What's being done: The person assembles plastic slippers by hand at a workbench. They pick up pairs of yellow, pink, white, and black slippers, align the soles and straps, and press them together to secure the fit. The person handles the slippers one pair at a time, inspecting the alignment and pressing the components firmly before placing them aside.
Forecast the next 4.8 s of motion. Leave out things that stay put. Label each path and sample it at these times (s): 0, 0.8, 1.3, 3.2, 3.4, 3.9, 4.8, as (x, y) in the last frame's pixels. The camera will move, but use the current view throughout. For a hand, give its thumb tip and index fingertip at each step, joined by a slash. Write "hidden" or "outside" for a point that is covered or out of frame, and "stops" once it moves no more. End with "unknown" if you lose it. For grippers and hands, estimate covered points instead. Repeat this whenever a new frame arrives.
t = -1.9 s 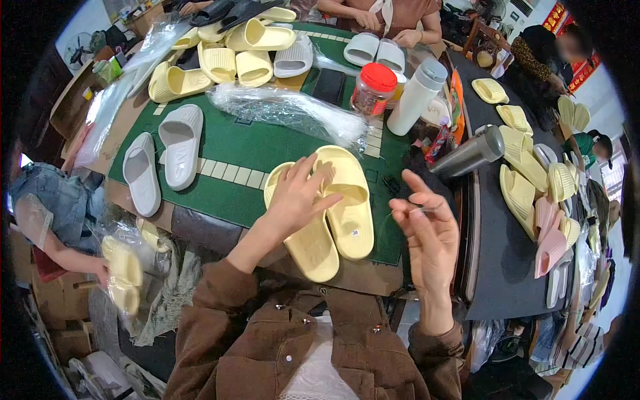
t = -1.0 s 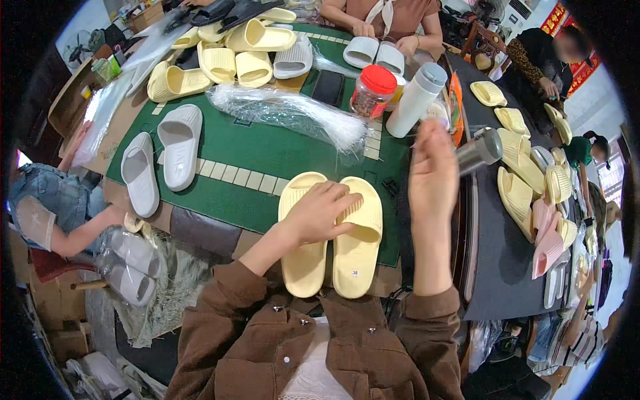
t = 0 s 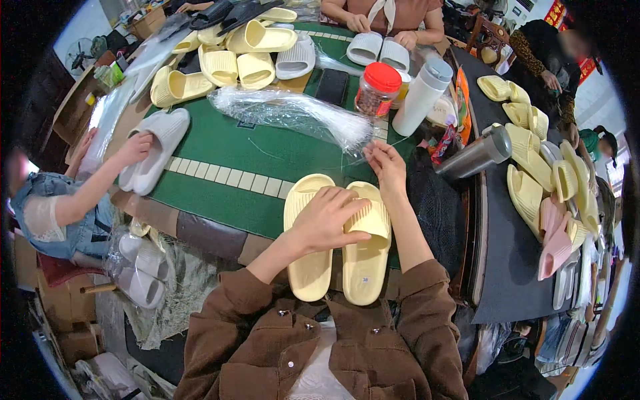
thin clear plastic tie: (388, 146) (387, 204) (379, 302) (356, 176) (358, 175) (357, 169) (350, 166)
left hand: (364, 234)/(366, 202) (345, 210)/(348, 200) (315, 283)/(325, 275) (350, 239)/(333, 228) stops
right hand: (374, 148)/(374, 142) (418, 199)/(407, 190) (415, 242)/(415, 234) (393, 220)/(389, 212) (401, 191)/(395, 184) (387, 194)/(378, 188) (363, 171)/(362, 170)

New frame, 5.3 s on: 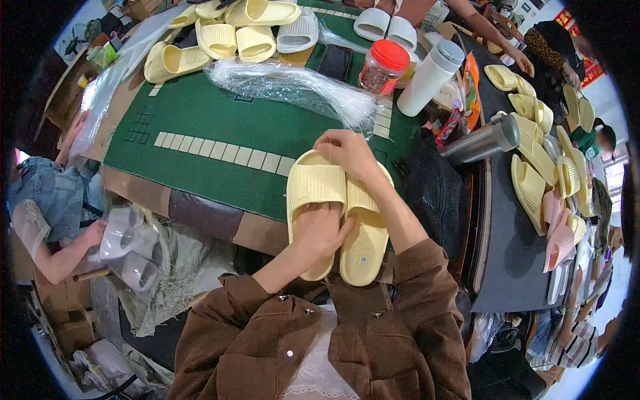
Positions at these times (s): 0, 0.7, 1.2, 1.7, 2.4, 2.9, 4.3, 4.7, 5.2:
left hand: (353, 216)/(333, 205) (320, 136)/(325, 128) (348, 152)/(348, 152) (339, 144)/(340, 144) (344, 153)/(343, 149) (344, 153)/(342, 150) (331, 138)/(332, 137) (334, 140)/(337, 137) (331, 143)/(336, 128)
right hand: (322, 147)/(321, 145) (353, 145)/(351, 137) (356, 146)/(354, 140) (354, 149)/(350, 141) (353, 150)/(351, 140) (353, 150)/(354, 142) (374, 144)/(367, 136) (355, 149)/(352, 150) (436, 143)/(429, 139)

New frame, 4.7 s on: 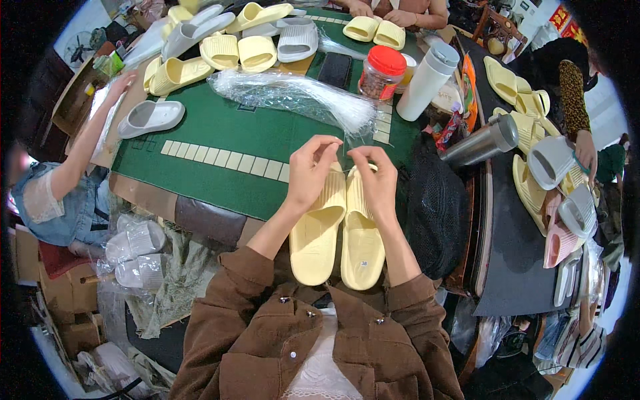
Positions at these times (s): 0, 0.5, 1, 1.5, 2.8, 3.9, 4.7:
yellow slipper: (317, 223) (317, 223) (317, 223) (317, 223) (317, 223) (173, 168) (154, 164)
yellow slipper with size sticker: (364, 227) (364, 227) (364, 227) (364, 227) (364, 227) (211, 162) (186, 150)
pink slipper with size sticker: (560, 244) (560, 244) (560, 244) (558, 241) (549, 250) (427, 256) (335, 228)
pink slipper: (553, 208) (553, 208) (553, 208) (553, 208) (581, 277) (488, 230) (386, 232)
thin clear plastic tie: hidden (400, 163) (475, 207) (507, 230) hidden hidden (442, 192)
left hand: (334, 146)/(338, 143) (332, 149)/(336, 135) (329, 149)/(337, 147) (328, 150)/(336, 147) (336, 152)/(344, 148) (188, 165)/(190, 154) (348, 254)/(355, 205)
right hand: (356, 155)/(353, 156) (434, 146)/(426, 142) (546, 242)/(540, 236) (552, 246)/(574, 245) (565, 290)/(570, 282) (486, 292)/(505, 276) (397, 263)/(417, 211)

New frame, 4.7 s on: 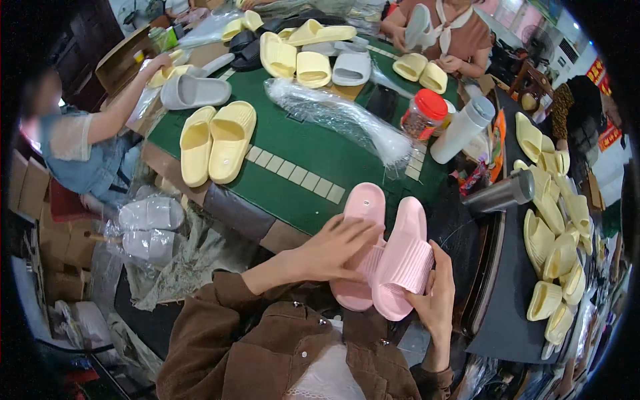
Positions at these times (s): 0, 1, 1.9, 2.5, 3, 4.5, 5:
pink slipper with size sticker: (358, 245) (343, 217) (357, 206) (365, 200) (354, 213) (403, 240) (403, 240)
pink slipper: (402, 258) (377, 239) (372, 256) (330, 232) (314, 224) (347, 227) (347, 227)
thin clear plastic tie: (458, 230) (448, 227) hidden hidden hidden (419, 276) (385, 267)
left hand: (363, 272)/(379, 229) (334, 218)/(349, 212) (349, 255)/(367, 243) (294, 183)/(303, 169) (312, 195)/(304, 162) (345, 280)/(354, 277) (340, 274)/(346, 267)
right hand: (406, 289)/(433, 243) (370, 283)/(394, 236) (405, 242)/(403, 225) (344, 219)/(353, 212) (377, 221)/(389, 197) (474, 271)/(481, 254) (415, 270)/(412, 256)

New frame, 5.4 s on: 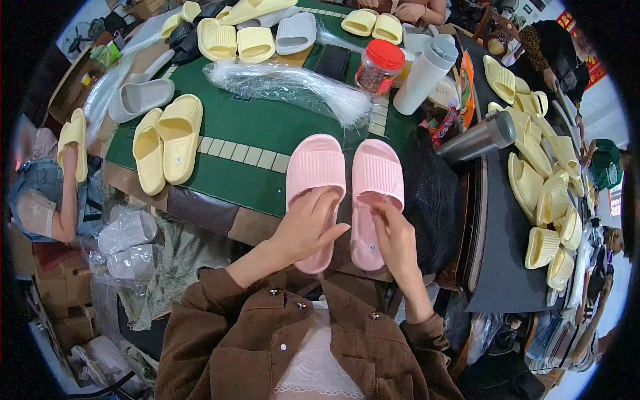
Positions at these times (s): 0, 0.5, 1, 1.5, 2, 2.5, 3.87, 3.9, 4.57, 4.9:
thin clear plastic tie: hidden hidden hidden hidden (341, 140) hidden (358, 142) (357, 142) (349, 141) (356, 149)
left hand: (345, 228)/(336, 193) (357, 211)/(339, 189) (343, 208)/(334, 194) (345, 205)/(337, 193) (349, 213)/(331, 199) (355, 214)/(331, 198) (348, 147)/(349, 145) (348, 147)/(350, 145) (350, 155)/(348, 150) (349, 153)/(352, 147)
right hand: (377, 217)/(379, 207) (358, 191)/(358, 190) (365, 210)/(361, 195) (374, 142)/(382, 145) (353, 131)/(352, 132) (316, 144)/(327, 144) (369, 143)/(365, 136) (370, 144)/(366, 137) (359, 150)/(353, 135) (393, 139)/(387, 123)

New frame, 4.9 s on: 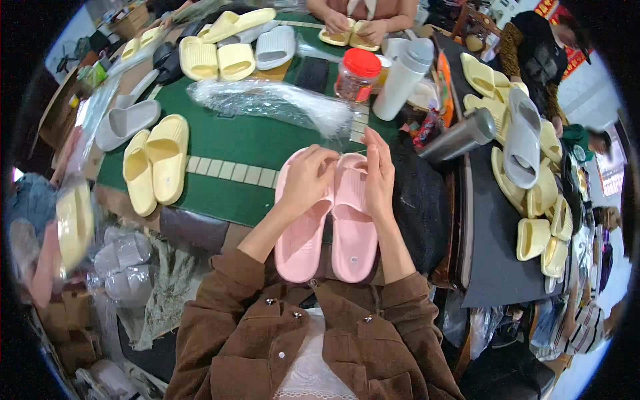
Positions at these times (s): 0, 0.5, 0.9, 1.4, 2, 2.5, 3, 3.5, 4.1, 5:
pink slipper with size sticker: (354, 218) (354, 218) (354, 218) (325, 214) (181, 156) (165, 158) stops
pink slipper: (302, 217) (302, 217) (302, 217) (275, 205) (150, 170) (135, 176) stops
light gray slipper: (522, 146) (522, 146) (522, 146) (533, 158) (540, 185) (336, 227) (326, 224) (339, 215) (292, 200) (261, 164)
light gray slipper: (525, 110) (525, 110) (525, 110) (542, 123) (559, 95) (291, 182) (279, 176) (239, 156) (245, 161) (314, 205)
thin clear plastic tie: hidden (441, 194) (460, 203) (440, 194) hidden hidden hidden hidden hidden (439, 259)
left hand: (332, 163)/(335, 157) (328, 164)/(332, 155) (334, 216)/(342, 201) (302, 226)/(303, 205) (160, 162)/(160, 148) (201, 158)/(199, 142) (277, 181)/(263, 149) (211, 164)/(190, 148) (271, 224)/(271, 178) (262, 192)/(283, 179)
right hand: (374, 145)/(367, 130) (510, 190)/(497, 177) (522, 182)/(512, 181) (529, 189)/(521, 184) (531, 252)/(520, 242) (382, 265)/(373, 252) (373, 267)/(376, 224) (378, 265)/(391, 231) (340, 273)/(329, 240) (484, 261)/(483, 237)

